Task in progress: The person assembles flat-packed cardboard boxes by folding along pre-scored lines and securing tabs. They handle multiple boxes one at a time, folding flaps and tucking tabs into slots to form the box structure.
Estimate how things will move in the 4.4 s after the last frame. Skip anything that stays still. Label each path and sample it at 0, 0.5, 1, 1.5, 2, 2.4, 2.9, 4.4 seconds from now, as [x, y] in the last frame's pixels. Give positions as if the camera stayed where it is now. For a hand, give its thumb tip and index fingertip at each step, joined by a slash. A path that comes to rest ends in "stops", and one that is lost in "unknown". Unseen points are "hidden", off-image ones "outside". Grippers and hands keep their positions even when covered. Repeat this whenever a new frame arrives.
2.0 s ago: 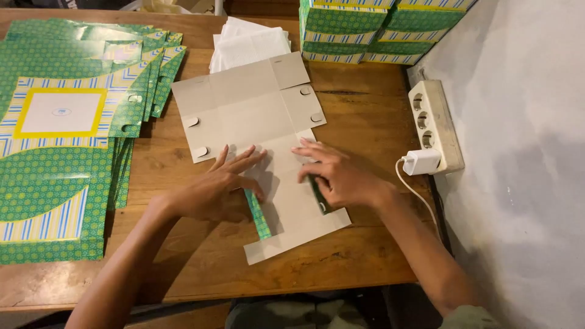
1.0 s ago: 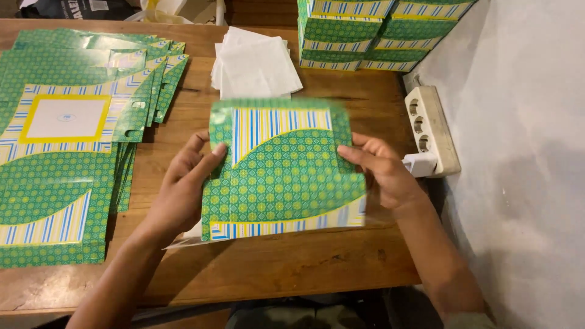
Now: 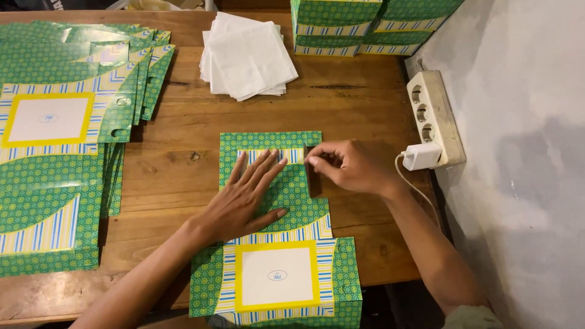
left hand: [287, 213]/[287, 162] [286, 212]/[297, 176] stops
right hand: [313, 161]/[310, 168] [302, 168]/[297, 164] [305, 149]/[302, 131] [304, 175]/[300, 129] [305, 184]/[300, 128] [307, 165]/[301, 128] [308, 144]/[301, 128] [303, 144]/[299, 128]

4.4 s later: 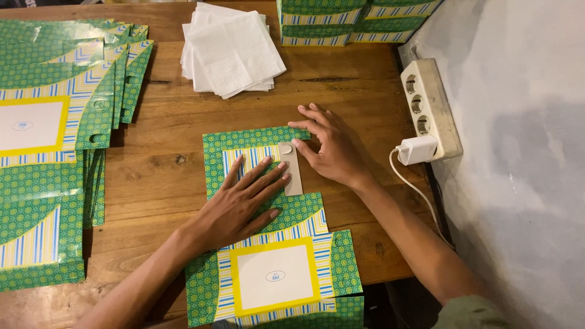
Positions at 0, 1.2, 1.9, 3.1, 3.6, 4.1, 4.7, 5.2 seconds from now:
green patterned cardboard box blank: [269, 230] [268, 232] [268, 233] [279, 232] [290, 229] stops
left hand: [278, 213]/[291, 178] [240, 181]/[209, 132] [243, 178]/[219, 136] [247, 182]/[249, 167] [244, 178]/[244, 166] [246, 170]/[241, 143] [253, 207]/[246, 139] [242, 166]/[243, 138]
right hand: [293, 143]/[288, 126] [291, 160]/[287, 127] [282, 173]/[259, 155] [295, 177]/[252, 164] [275, 192]/[254, 177] [273, 187]/[256, 177] stops

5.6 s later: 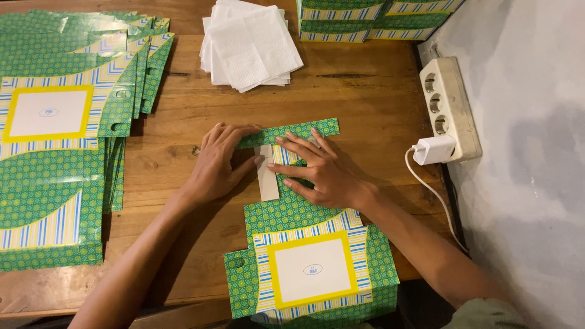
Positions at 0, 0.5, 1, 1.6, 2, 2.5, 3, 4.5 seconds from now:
green patterned cardboard box blank: [302, 224] [303, 224] [302, 224] [301, 224] [302, 224] [301, 224] [301, 223] [326, 201]
left hand: [259, 160]/[258, 130] [267, 201]/[260, 130] [267, 177]/[262, 129] [258, 165]/[260, 134] [267, 203]/[266, 137] [264, 180]/[264, 136] [275, 212]/[265, 138] [218, 177]/[236, 188]
right hand: [285, 181]/[268, 170] [285, 181]/[268, 169] [285, 182]/[268, 170] [285, 182]/[269, 170] [285, 182]/[269, 170] [284, 181]/[268, 170] [299, 175]/[276, 155] [410, 151]/[405, 135]

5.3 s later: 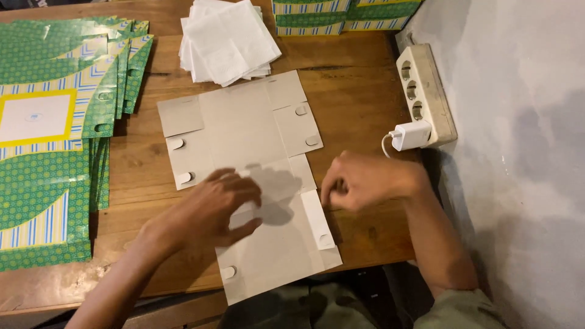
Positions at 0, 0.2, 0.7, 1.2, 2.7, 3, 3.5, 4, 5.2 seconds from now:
green patterned cardboard box blank: [256, 178] [256, 178] [252, 176] [261, 183] [249, 143] stops
left hand: [256, 225]/[256, 211] [262, 181]/[262, 145] [242, 153]/[210, 103] [230, 145]/[204, 98] [279, 183]/[271, 126] [278, 183]/[272, 136] [276, 182]/[276, 140] [277, 185]/[273, 144] [275, 181]/[271, 143]
right hand: [335, 200]/[325, 210] [337, 168]/[335, 174] [307, 149]/[324, 118] [308, 146]/[318, 117] [282, 142]/[277, 139] [281, 135]/[278, 134] [281, 132]/[271, 121] [282, 129]/[274, 111] [284, 151]/[272, 110]

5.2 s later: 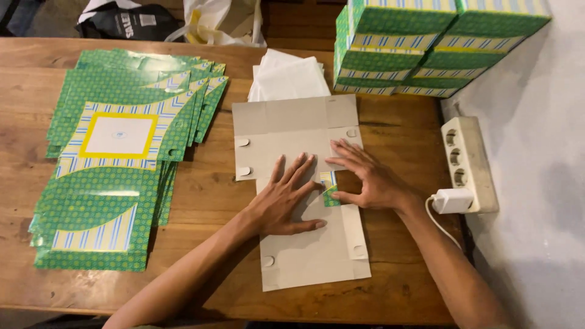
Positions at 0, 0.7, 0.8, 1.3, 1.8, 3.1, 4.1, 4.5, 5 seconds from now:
left hand: [322, 228]/[321, 190] [322, 228]/[326, 191] [322, 228]/[325, 191] [321, 228]/[326, 190] [320, 223]/[327, 188] [283, 229]/[253, 179] [275, 202]/[247, 172] [271, 195]/[244, 169] [274, 183]/[262, 161]
right hand: [332, 199]/[326, 161] [332, 172]/[326, 165] [332, 170]/[327, 163] [331, 200]/[325, 166] [330, 188]/[324, 163] [332, 196]/[323, 166] [302, 217]/[287, 195] stops

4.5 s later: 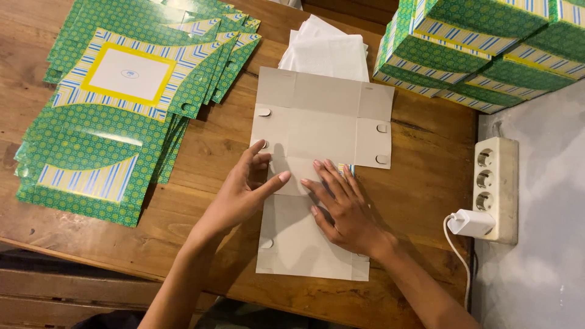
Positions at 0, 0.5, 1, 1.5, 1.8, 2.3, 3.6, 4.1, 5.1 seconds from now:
left hand: [289, 179]/[262, 144] [293, 167]/[283, 139] [288, 153]/[296, 137] [289, 175]/[299, 131] [290, 198]/[302, 130] [291, 153]/[301, 132] [288, 195]/[302, 134] [290, 156]/[301, 135] [284, 150]/[294, 134]
right hand: [312, 207]/[302, 182] [311, 208]/[302, 180] [308, 211]/[295, 186] [309, 211]/[296, 185] [309, 212]/[296, 186] [309, 213]/[297, 187] [308, 214]/[296, 187] [308, 214]/[296, 187] [279, 185]/[298, 188]

